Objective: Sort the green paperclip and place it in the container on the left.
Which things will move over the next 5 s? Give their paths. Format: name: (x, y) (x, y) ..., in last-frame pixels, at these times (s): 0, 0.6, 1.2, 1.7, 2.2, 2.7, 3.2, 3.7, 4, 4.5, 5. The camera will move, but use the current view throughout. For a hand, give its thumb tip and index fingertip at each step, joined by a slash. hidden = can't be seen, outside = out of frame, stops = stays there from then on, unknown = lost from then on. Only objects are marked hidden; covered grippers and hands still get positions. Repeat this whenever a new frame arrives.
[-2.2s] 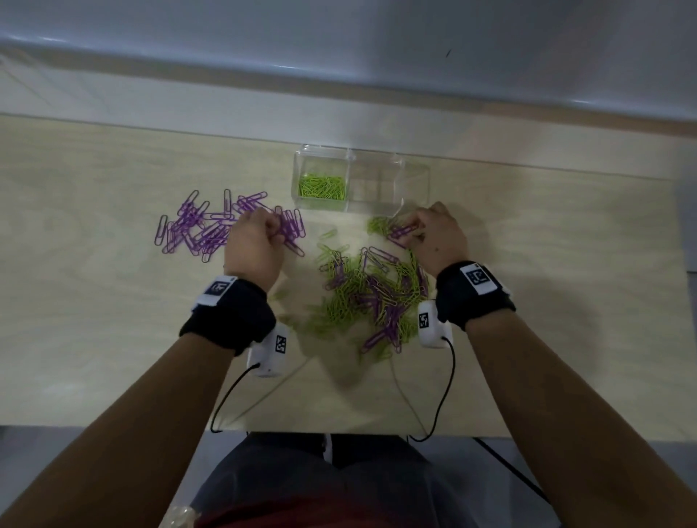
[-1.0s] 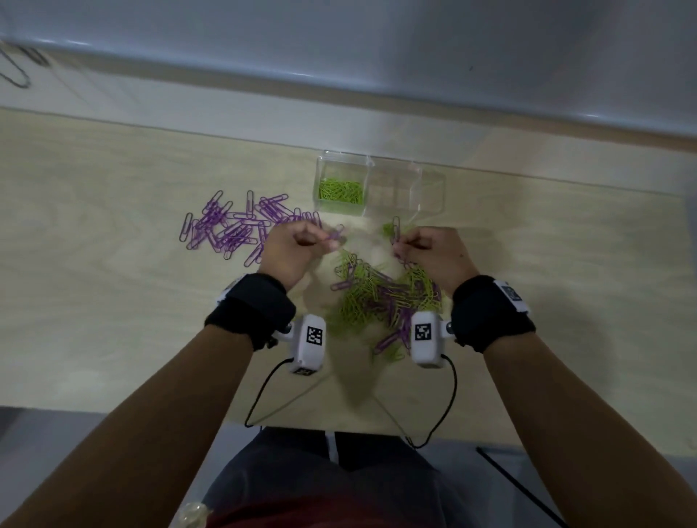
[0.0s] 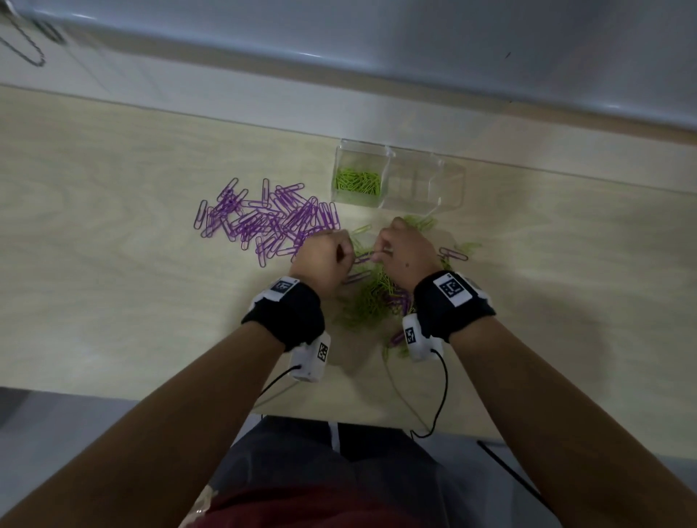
purple paperclip: (365, 257) (379, 259) (381, 260) (371, 258) (352, 279) hidden hidden hidden hidden hidden hidden
purple paperclip: hidden hidden (413, 248) (378, 226) hidden hidden hidden hidden hidden hidden hidden
left hand: (346, 260)/(348, 261) (366, 263)/(365, 256) (345, 252)/(354, 247) (356, 266)/(360, 258) (335, 280)/(336, 278) (303, 247)/(302, 249) (407, 282)/(410, 270) (404, 287)/(403, 270) (403, 280)/(407, 273) (282, 231)/(284, 227) (284, 242)/(290, 232)
right hand: (371, 256)/(380, 256) (389, 262)/(387, 254) (417, 238)/(415, 238) (386, 218)/(390, 219) (375, 246)/(367, 247) (448, 248)/(450, 250) (472, 238)/(471, 236) (427, 251)/(437, 252) (446, 233)/(453, 237) (343, 227)/(344, 227) (326, 223)/(308, 210)

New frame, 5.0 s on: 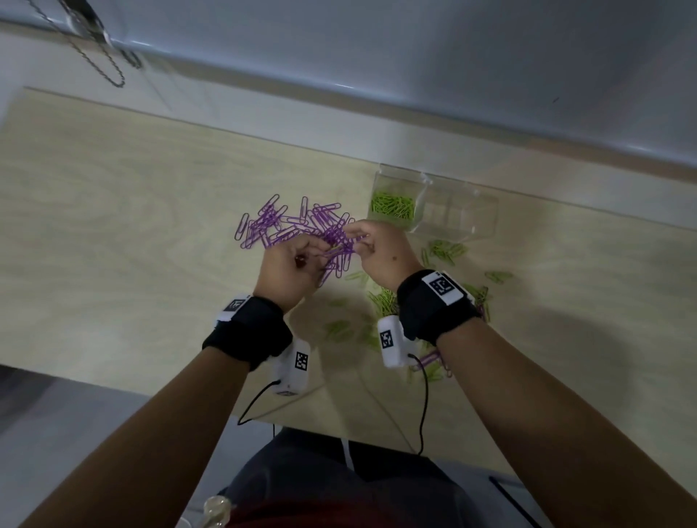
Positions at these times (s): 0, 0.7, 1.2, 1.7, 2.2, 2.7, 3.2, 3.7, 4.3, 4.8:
bunch of green paperclips: hidden hidden hidden hidden hidden hidden (381, 308) (393, 296) (407, 182) hidden
left hand: (321, 258)/(327, 250) (342, 271)/(342, 262) (399, 308)/(395, 297) (362, 281)/(361, 280) (294, 245)/(295, 245) (352, 304)/(352, 302) (373, 360)/(349, 286) (380, 316)/(377, 291) (381, 290)/(376, 291) (412, 212)/(412, 198)
right hand: (362, 243)/(346, 229) (456, 281)/(447, 280) (424, 294)/(425, 286) (410, 269)/(417, 268) (358, 234)/(351, 232) (394, 299)/(370, 286) (377, 342)/(368, 284) (389, 302)/(389, 292) (395, 195)/(396, 183) (455, 289)/(444, 289)

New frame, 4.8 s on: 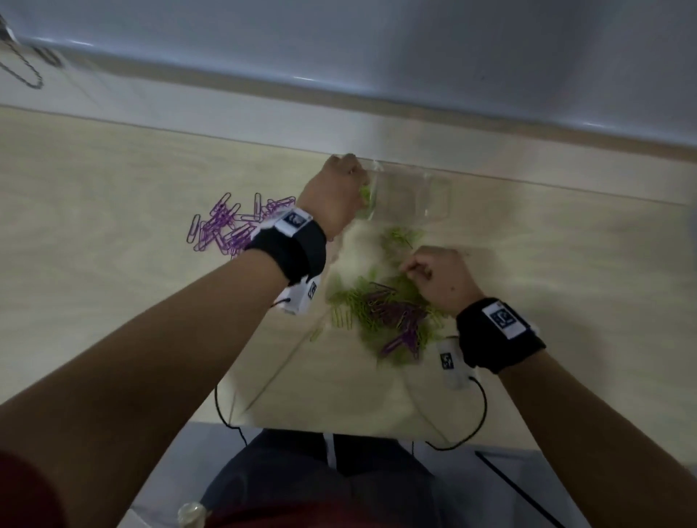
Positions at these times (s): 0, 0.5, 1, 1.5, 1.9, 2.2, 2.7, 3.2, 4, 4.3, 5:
left hand: (362, 199)/(362, 186) (368, 298)/(368, 292) (297, 259)/(303, 258) (290, 256)/(295, 254) (388, 287)/(383, 280) (379, 292)/(387, 292) (374, 274)/(373, 267) (386, 283)/(381, 281) (270, 248)/(274, 235) (369, 315)/(371, 300) (368, 311)/(374, 301)
right hand: (413, 273)/(402, 274) (396, 310)/(398, 305) (398, 286)/(399, 286) (341, 253)/(335, 248) (418, 315)/(421, 311) (415, 326)/(411, 309) (428, 306)/(430, 304) (430, 294)/(427, 288) (329, 243)/(317, 235) (412, 292)/(404, 293) (418, 316)/(422, 316)

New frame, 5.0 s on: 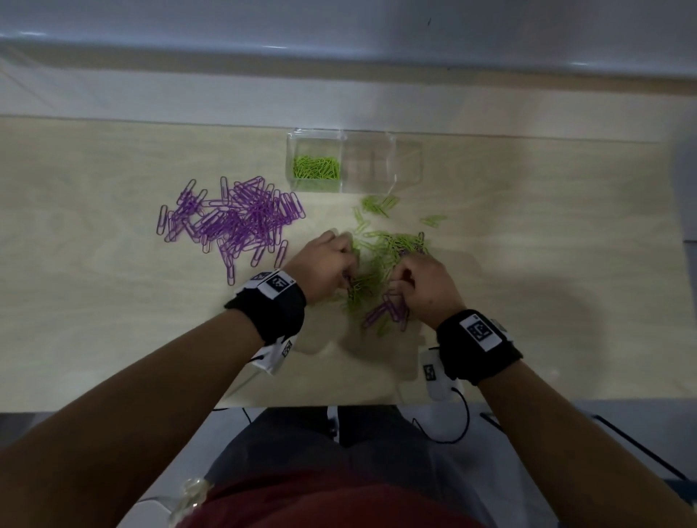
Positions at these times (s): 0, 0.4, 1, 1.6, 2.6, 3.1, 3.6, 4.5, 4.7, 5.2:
bunch of green paperclips: hidden hidden (310, 277) (310, 277) (310, 277) hidden hidden (330, 272) (330, 275) (346, 267)
left hand: (346, 285)/(351, 274) (345, 284)/(342, 272) (276, 231)/(273, 233) (368, 310)/(369, 297) (368, 305)/(359, 301) (340, 284)/(339, 281) (219, 229)/(224, 216) (334, 300)/(325, 251) (339, 308)/(326, 253) (343, 274)/(343, 256)
right hand: (396, 284)/(399, 284) (431, 289)/(415, 277) (393, 302)/(400, 301) (418, 282)/(414, 271) (407, 291)/(405, 293) (386, 266)/(395, 272) (258, 223)/(265, 217) (383, 241)/(365, 220) (361, 278)/(352, 243) (370, 272)/(361, 266)

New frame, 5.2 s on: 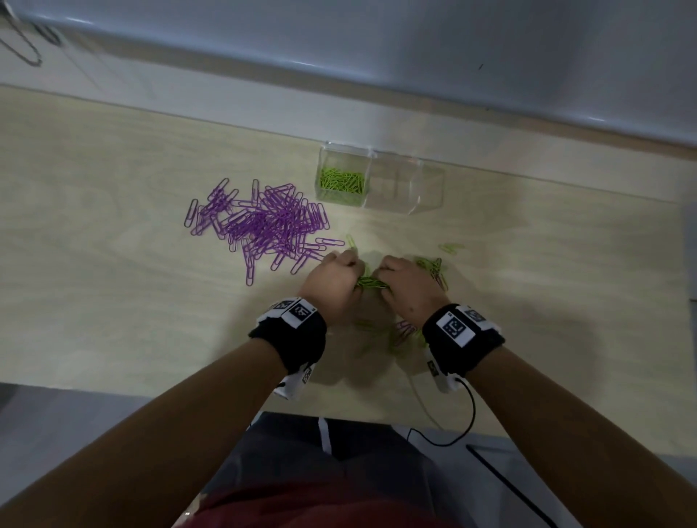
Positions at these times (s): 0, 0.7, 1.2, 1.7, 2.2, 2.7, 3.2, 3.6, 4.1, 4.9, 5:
bunch of green paperclips: (374, 283) (352, 159) hidden hidden hidden hidden hidden hidden hidden hidden hidden
bunch of green paperclips: (362, 282) (338, 241) (356, 160) hidden hidden hidden hidden hidden hidden hidden hidden
bunch of green paperclips: hidden hidden hidden hidden hidden (381, 289) (376, 175) hidden hidden hidden hidden
bunch of green paperclips: hidden hidden hidden hidden (356, 297) (369, 290) (348, 274) (341, 158) hidden hidden hidden
left hand: (358, 289)/(359, 271) (340, 247)/(342, 242) (352, 162)/(351, 167) (322, 268)/(321, 256) (358, 328)/(350, 266) (367, 297)/(360, 298) (356, 278)/(344, 281) (340, 164)/(340, 159) (345, 275)/(351, 236) (372, 323)/(359, 276) (366, 317)/(358, 287)
right hand: (385, 290)/(376, 283) (342, 170)/(347, 157) (378, 214)/(367, 214) (368, 304)/(363, 285) (380, 326)/(373, 272) (389, 293)/(384, 294) (354, 184)/(355, 177) (383, 198)/(368, 194) (390, 321)/(398, 284) (375, 318)/(375, 273) (375, 316)/(375, 286)

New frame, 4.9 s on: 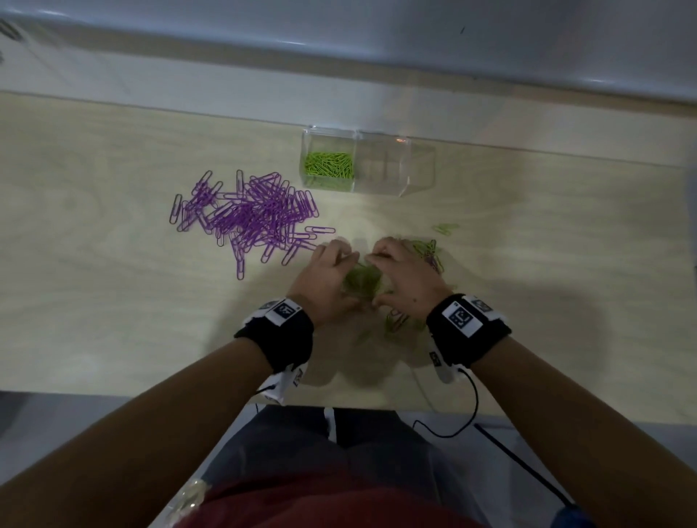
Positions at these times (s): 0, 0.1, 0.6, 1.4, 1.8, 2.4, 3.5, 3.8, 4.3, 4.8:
bunch of green paperclips: (365, 280) (366, 282) (374, 284) (327, 142) hidden hidden hidden hidden hidden hidden
purple paperclip: hidden hidden hidden hidden hidden hidden (485, 274) (510, 275) (510, 275) hidden
purple paperclip: hidden hidden hidden hidden hidden hidden hidden (388, 303) (383, 259) (377, 223)
left hand: (368, 310)/(354, 262) (363, 304)/(353, 274) (347, 287)/(349, 287) (314, 125)/(316, 127) (345, 220)/(346, 206) (410, 328)/(400, 311) (399, 309)/(383, 287) (393, 306)/(378, 299) (377, 264)/(370, 265) (398, 271)/(384, 270)
right hand: (372, 305)/(369, 259) (372, 303)/(370, 272) (382, 287)/(379, 284) (340, 160)/(332, 150) (402, 280)/(392, 272) (454, 298)/(443, 294) (486, 285)/(490, 286) (448, 302)/(443, 301) (438, 292)/(444, 290) (487, 270)/(488, 271)

